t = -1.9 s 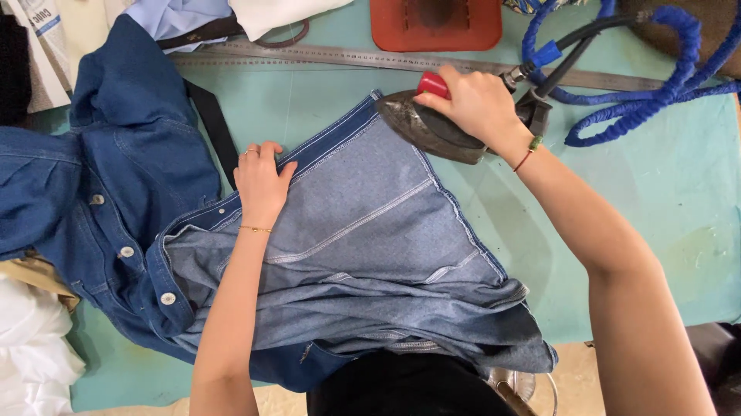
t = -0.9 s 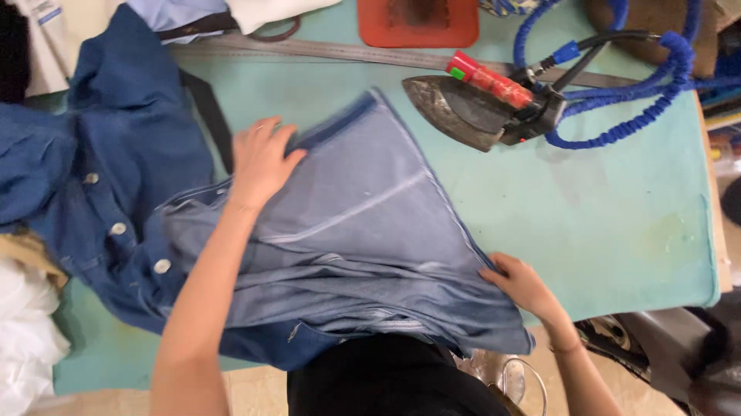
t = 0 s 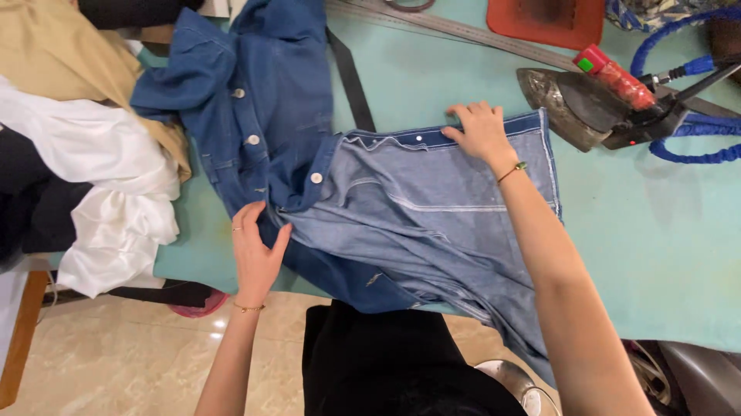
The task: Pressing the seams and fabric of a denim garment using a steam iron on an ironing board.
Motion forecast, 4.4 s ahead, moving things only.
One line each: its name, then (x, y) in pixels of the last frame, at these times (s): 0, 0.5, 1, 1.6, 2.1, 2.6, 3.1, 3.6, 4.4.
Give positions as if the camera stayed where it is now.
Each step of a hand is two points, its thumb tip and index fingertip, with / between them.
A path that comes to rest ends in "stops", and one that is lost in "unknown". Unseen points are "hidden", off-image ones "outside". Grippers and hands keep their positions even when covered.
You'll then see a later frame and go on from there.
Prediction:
steam iron with red handle: (596, 104) (596, 104) (596, 104) (596, 104) (596, 104) (596, 104) (596, 104) (581, 117) (548, 182)
blue denim button-up dress: (342, 196) (338, 211) (345, 202) (282, 241) (311, 185) (305, 182) (292, 188) stops
left hand: (291, 226)/(262, 204) (302, 192)/(290, 169) (316, 173)/(320, 151) unknown
right hand: (446, 133)/(450, 115) (633, 224)/(650, 224) (650, 273)/(664, 273) (610, 359)/(617, 356) (645, 301)/(645, 298) (549, 217)/(562, 201) (460, 210)/(464, 176) (567, 91)/(587, 82) (524, 187)/(550, 176)

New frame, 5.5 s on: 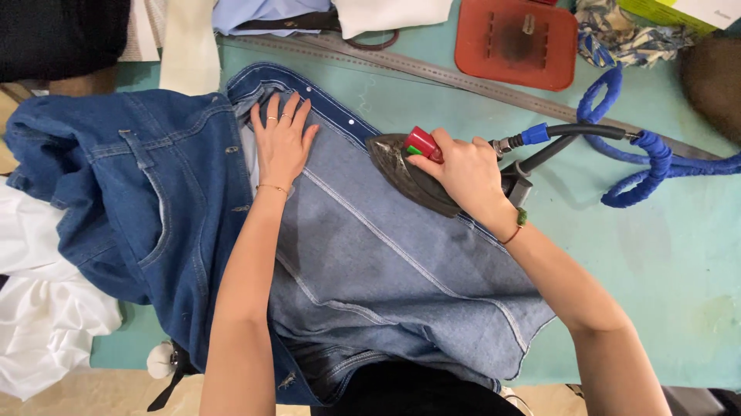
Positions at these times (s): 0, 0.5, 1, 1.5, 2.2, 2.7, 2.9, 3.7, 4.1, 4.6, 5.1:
steam iron with red handle: (438, 171) (385, 135) (390, 135) (529, 217) (570, 232) (575, 236) (575, 238) (594, 234) (571, 231) (534, 228) (467, 204)
left hand: (318, 126)/(307, 101) (297, 113)/(292, 94) (288, 104)/(289, 92) (291, 99)/(291, 93) (399, 145)/(385, 117) (431, 181)/(441, 163) (460, 213)/(478, 185) (416, 199)/(426, 169) (426, 203)/(428, 176) (353, 162)/(347, 139) (316, 155)/(302, 133)
right hand: (410, 161)/(438, 146) (355, 117)/(384, 105) (350, 115)/(380, 99) (502, 215)/(531, 202) (538, 240)/(566, 226) (551, 238)/(577, 223) (551, 239)/(576, 225) (571, 234)/(603, 225) (551, 225)/(580, 217) (499, 224)/(534, 215) (436, 193)/(467, 182)

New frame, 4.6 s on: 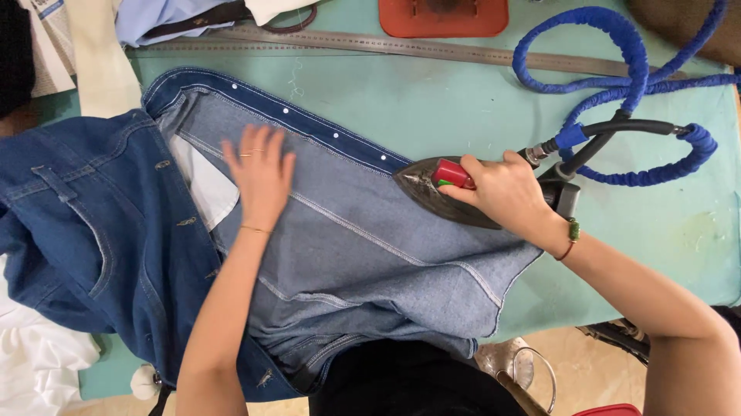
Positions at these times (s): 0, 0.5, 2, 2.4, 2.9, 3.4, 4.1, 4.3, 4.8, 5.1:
steam iron with red handle: (469, 190) (399, 178) (521, 141) (570, 153) stops
blue denim button-up dress: (249, 233) (249, 233) (249, 233) (249, 233) (260, 219) (280, 226) (266, 245) (254, 264) (264, 243) (266, 241)
left hand: (294, 157)/(282, 135) (257, 157)/(238, 137) (245, 154)/(229, 139) (255, 142)/(229, 129) (252, 129)/(234, 127) (230, 120)/(214, 105) (133, 105)/(128, 96) (73, 153)/(77, 140) (98, 138)/(102, 132) (107, 134)/(106, 130)
right hand: (443, 192)/(475, 177) (375, 173)/(403, 156) (506, 117)/(539, 114) (485, 194)/(506, 149) (518, 288)/(518, 272) (550, 286)/(558, 271) (582, 264)/(586, 257) (563, 294)/(565, 284) (553, 290)/(552, 280) (547, 288)/(551, 275)

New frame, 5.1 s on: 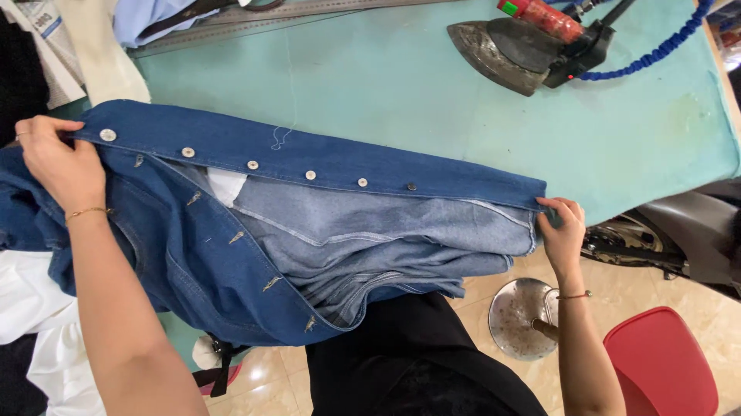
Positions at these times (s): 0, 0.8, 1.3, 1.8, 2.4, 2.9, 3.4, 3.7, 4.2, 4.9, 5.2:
blue denim button-up dress: (261, 229) (259, 232) (208, 228) (232, 248) (243, 225) (254, 242) (258, 240) (281, 209) (281, 181) (240, 243) (228, 249)
right hand: (540, 215)/(542, 201) (551, 204)/(553, 192) outside (332, 122)/(322, 78) (472, 232)/(477, 198) (508, 243)/(507, 222) (332, 77)/(337, 37) (356, 42)/(366, 27) (398, 103)/(405, 58) (437, 207)/(431, 187) (433, 223)/(429, 200)

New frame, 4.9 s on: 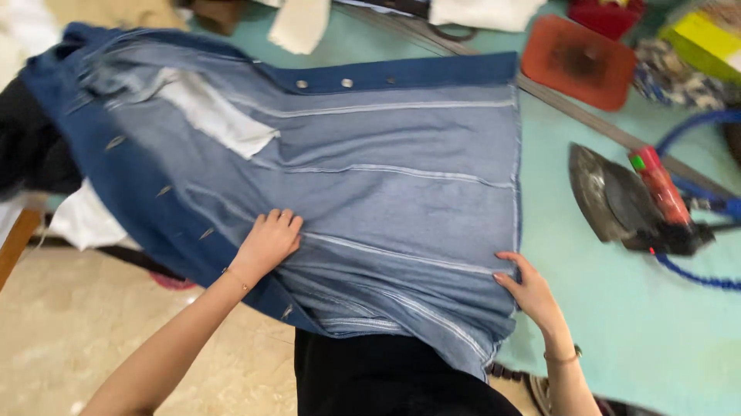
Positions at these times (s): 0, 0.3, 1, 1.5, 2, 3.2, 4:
steam iron with red handle: (631, 201) (631, 201) (631, 201) (631, 201) (631, 201) (615, 219) (581, 199)
blue denim button-up dress: (307, 191) (308, 185) (350, 177) stops
left hand: (299, 241)/(297, 226) (288, 240)/(281, 231) (329, 144)/(309, 109) (466, 207)/(465, 172) (462, 216)/(465, 188) (503, 164)/(522, 148) (501, 159)/(516, 141)
right hand: (497, 277)/(502, 257) (490, 287)/(497, 266) (442, 234)/(446, 200) (486, 184)/(493, 157) (492, 156)/(513, 132) (606, 191)/(621, 181) (557, 169)/(583, 176)

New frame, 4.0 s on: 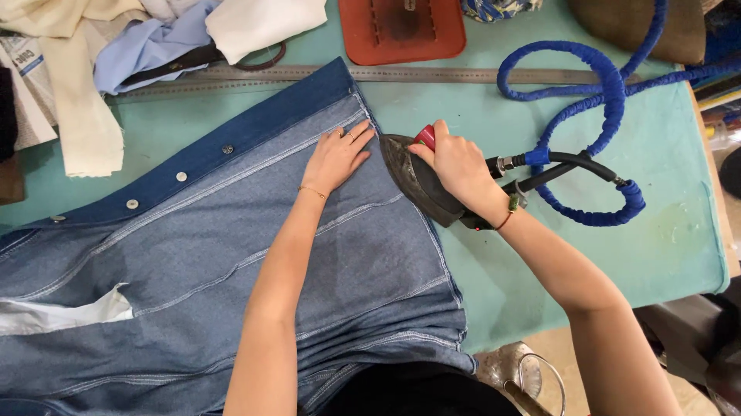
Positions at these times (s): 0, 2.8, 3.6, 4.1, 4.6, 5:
steam iron with red handle: (438, 179) hidden (418, 147) (420, 186) (419, 170) (417, 162)
left hand: (368, 156)/(370, 131) (304, 244)/(265, 229) (334, 263)/(296, 244) (329, 235)/(314, 218) (334, 141)/(322, 117) (330, 140)/(321, 115)

